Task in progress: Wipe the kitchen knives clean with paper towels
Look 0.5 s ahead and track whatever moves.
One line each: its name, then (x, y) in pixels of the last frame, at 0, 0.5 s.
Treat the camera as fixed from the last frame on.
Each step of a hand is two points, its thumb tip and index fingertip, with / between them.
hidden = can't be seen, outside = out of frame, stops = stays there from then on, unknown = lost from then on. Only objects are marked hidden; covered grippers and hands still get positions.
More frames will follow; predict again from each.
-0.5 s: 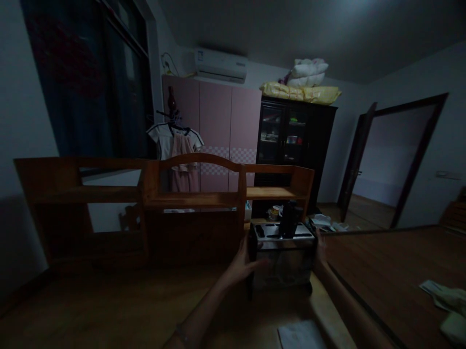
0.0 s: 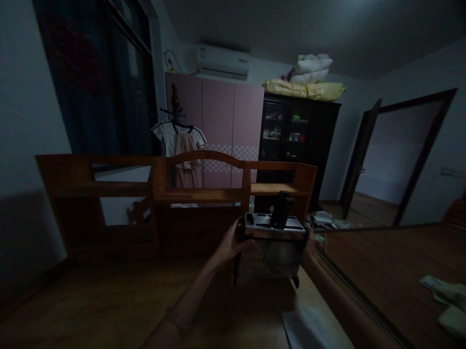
metal knife holder with black frame: (270, 249) (176, 257)
left hand: (253, 242)/(247, 217) (145, 248)/(152, 230)

